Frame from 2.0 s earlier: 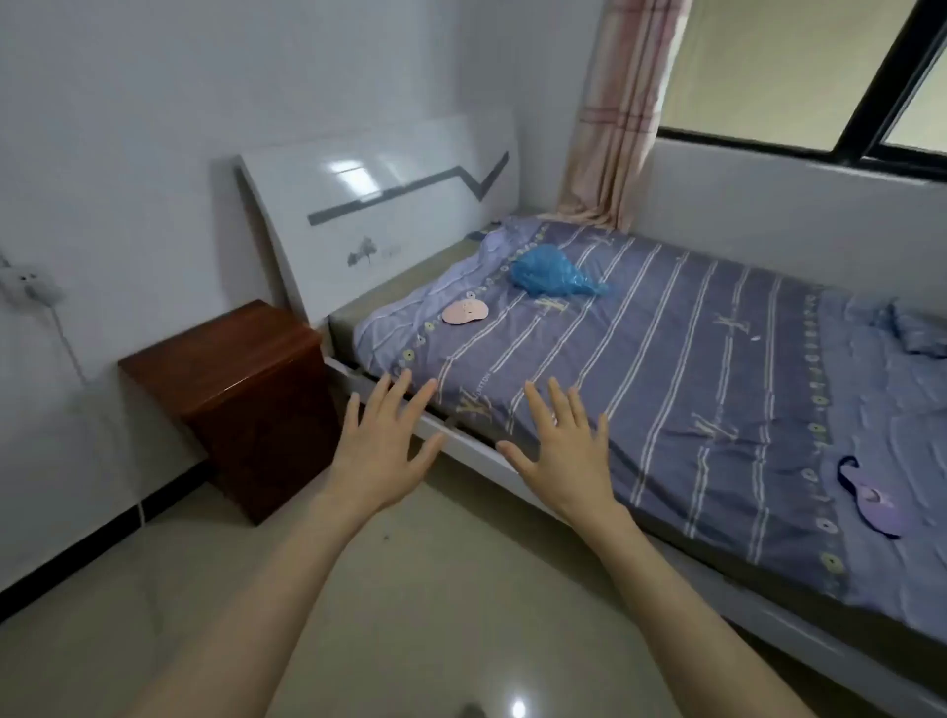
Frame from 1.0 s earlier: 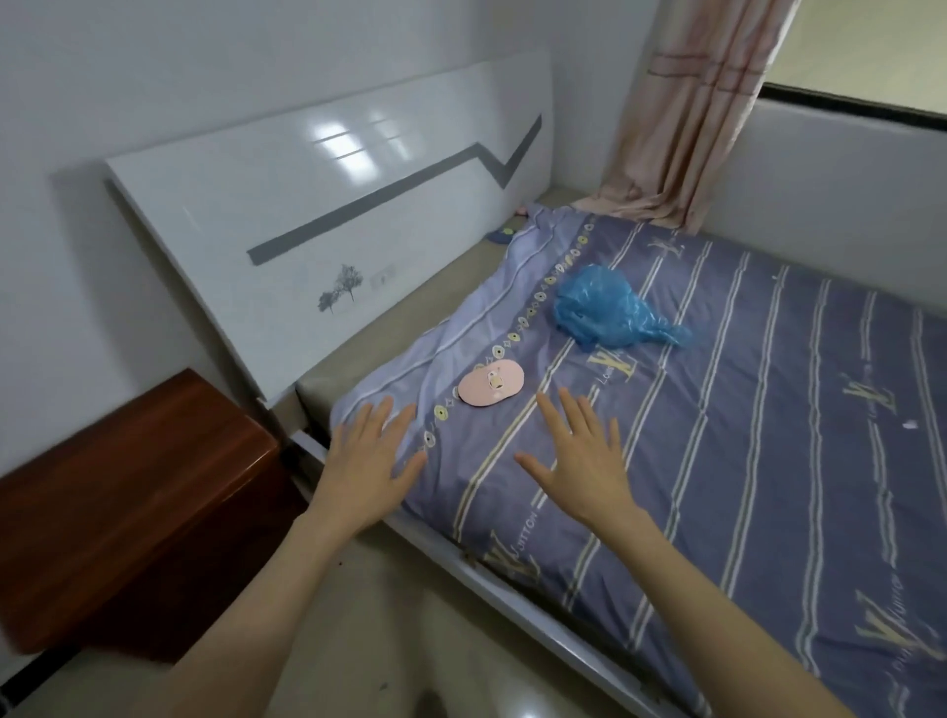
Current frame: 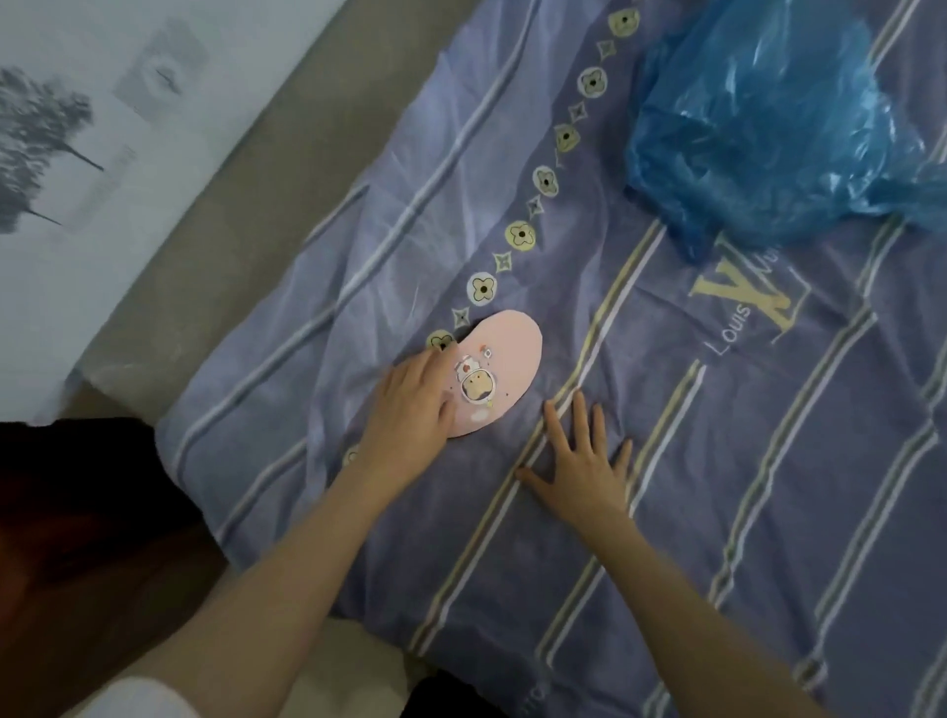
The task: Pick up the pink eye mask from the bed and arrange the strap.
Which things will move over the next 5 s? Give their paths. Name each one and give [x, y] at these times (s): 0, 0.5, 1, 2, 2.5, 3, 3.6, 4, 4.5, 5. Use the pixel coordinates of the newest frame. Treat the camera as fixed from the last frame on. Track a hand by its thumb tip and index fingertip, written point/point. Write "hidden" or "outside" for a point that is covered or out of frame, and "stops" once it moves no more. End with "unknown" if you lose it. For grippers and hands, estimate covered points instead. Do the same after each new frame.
pink eye mask: [485, 373] [459, 400] outside hidden hidden hidden hidden hidden hidden hidden
left hand: [444, 395]/[449, 343] [430, 410]/[426, 405] outside unknown
right hand: [516, 466]/[550, 397] [534, 428]/[559, 389] outside/[86, 691] unknown

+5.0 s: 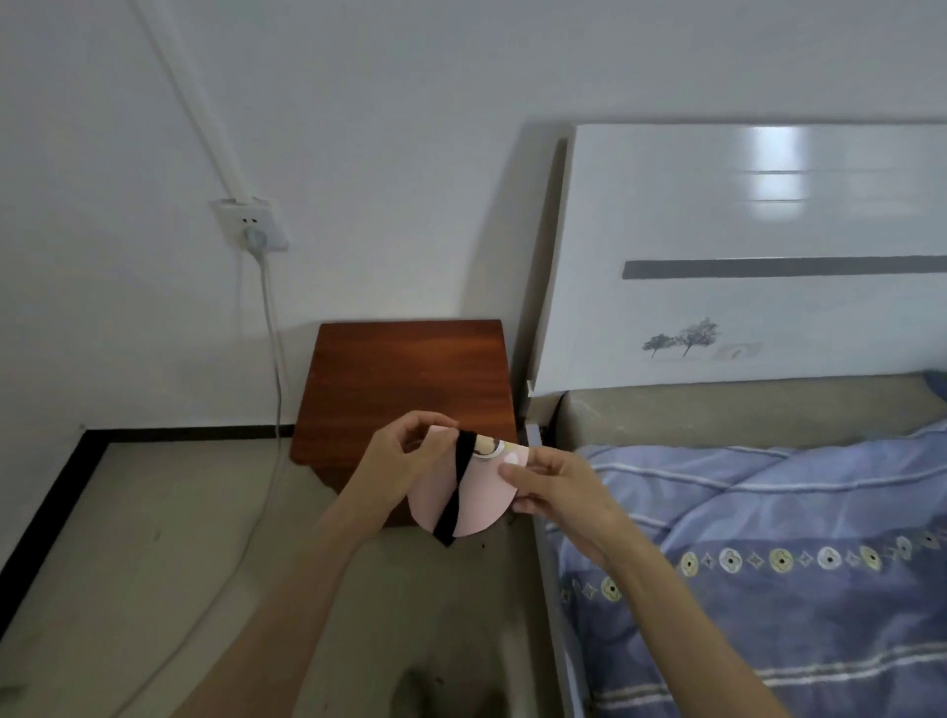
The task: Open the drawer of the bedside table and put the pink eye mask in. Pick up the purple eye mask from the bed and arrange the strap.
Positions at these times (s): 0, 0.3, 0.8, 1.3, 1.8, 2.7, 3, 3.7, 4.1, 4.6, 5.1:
pink eye mask: [465, 483] [445, 494] [451, 514] [456, 496] [464, 546] [368, 478] [356, 485] [358, 483] [358, 483] hidden hidden
wooden bedside table drawer: [343, 477] [343, 477] [343, 477] [359, 415] [378, 449] [385, 479] [392, 488] [383, 492] [383, 492] [383, 492] hidden
left hand: [454, 429]/[460, 434] [428, 463]/[436, 465] [340, 488]/[300, 472] [350, 471]/[318, 454] [340, 500]/[314, 497] [338, 517]/[312, 512] [337, 519]/[311, 513] [329, 495]/[328, 471] [483, 529]/[502, 481] outside unknown
right hand: [497, 468]/[492, 466] [469, 468]/[459, 469] [462, 492]/[486, 480] [471, 482]/[497, 455] [475, 524]/[507, 495] [384, 488]/[386, 487] [373, 489]/[373, 486] [393, 492]/[409, 470] [530, 596]/[572, 549] unknown

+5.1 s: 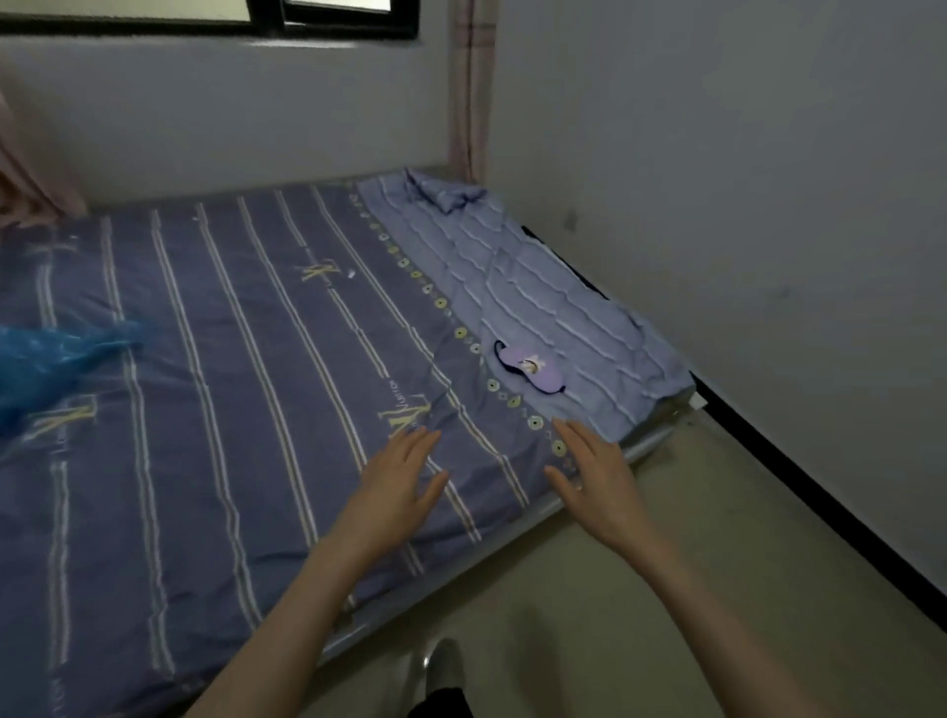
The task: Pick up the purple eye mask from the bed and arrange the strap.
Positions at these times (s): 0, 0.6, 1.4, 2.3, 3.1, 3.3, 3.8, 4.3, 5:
purple eye mask: [533, 367] [533, 367] [533, 365] [572, 232] [557, 171] [555, 162] [534, 168] [549, 312] outside
left hand: [444, 472]/[436, 427] [543, 381]/[533, 365] [539, 377]/[517, 373] [562, 223]/[568, 214] [547, 197]/[536, 185] [535, 197]/[535, 196] [487, 225]/[502, 205] [563, 333]/[544, 313] outside
right hand: [544, 468]/[555, 419] [606, 367]/[611, 347] [589, 380]/[582, 361] [573, 243]/[565, 227] [564, 180]/[556, 173] [559, 173]/[553, 167] [524, 190]/[521, 176] [532, 321]/[524, 312] outside

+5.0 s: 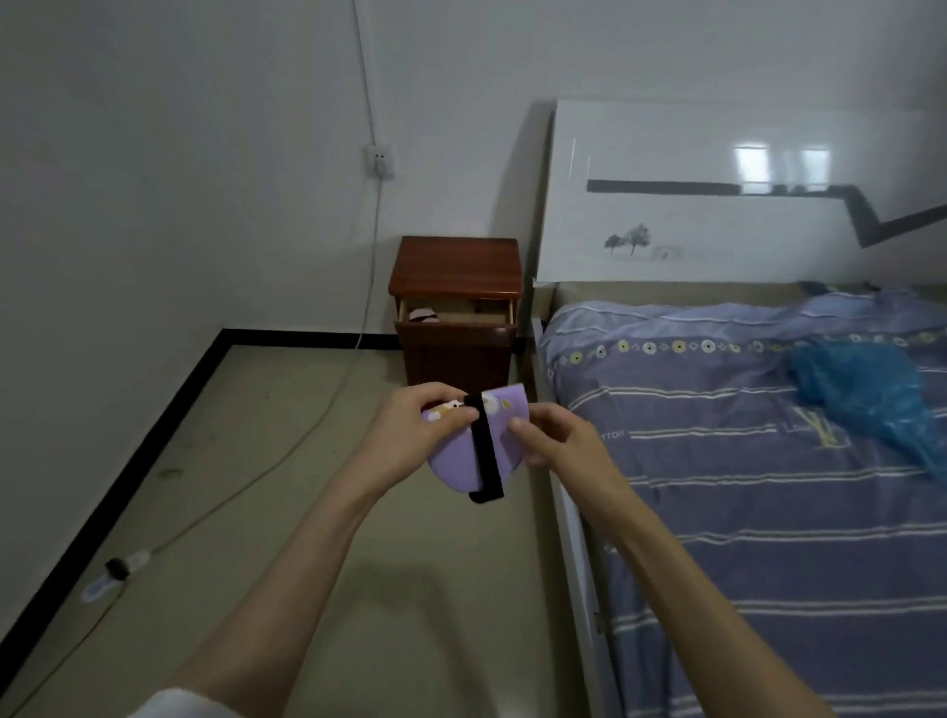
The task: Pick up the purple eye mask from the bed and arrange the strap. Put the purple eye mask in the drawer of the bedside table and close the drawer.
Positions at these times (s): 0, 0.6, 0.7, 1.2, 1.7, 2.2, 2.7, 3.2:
purple eye mask: [478, 440] [471, 277] [470, 271] [465, 294] [466, 315] [466, 315] [466, 315] hidden
left hand: [475, 408]/[477, 404] [440, 276]/[440, 283] [432, 276]/[426, 275] [421, 301]/[420, 286] [432, 335]/[434, 319] [428, 337]/[433, 323] [427, 326]/[426, 314] [429, 303]/[434, 286]
right hand: [507, 424]/[501, 414] [494, 275]/[487, 276] [492, 272]/[486, 272] [476, 301]/[476, 304] [476, 319]/[474, 318] [476, 320]/[480, 321] [473, 327]/[478, 314] [474, 307]/[476, 288]

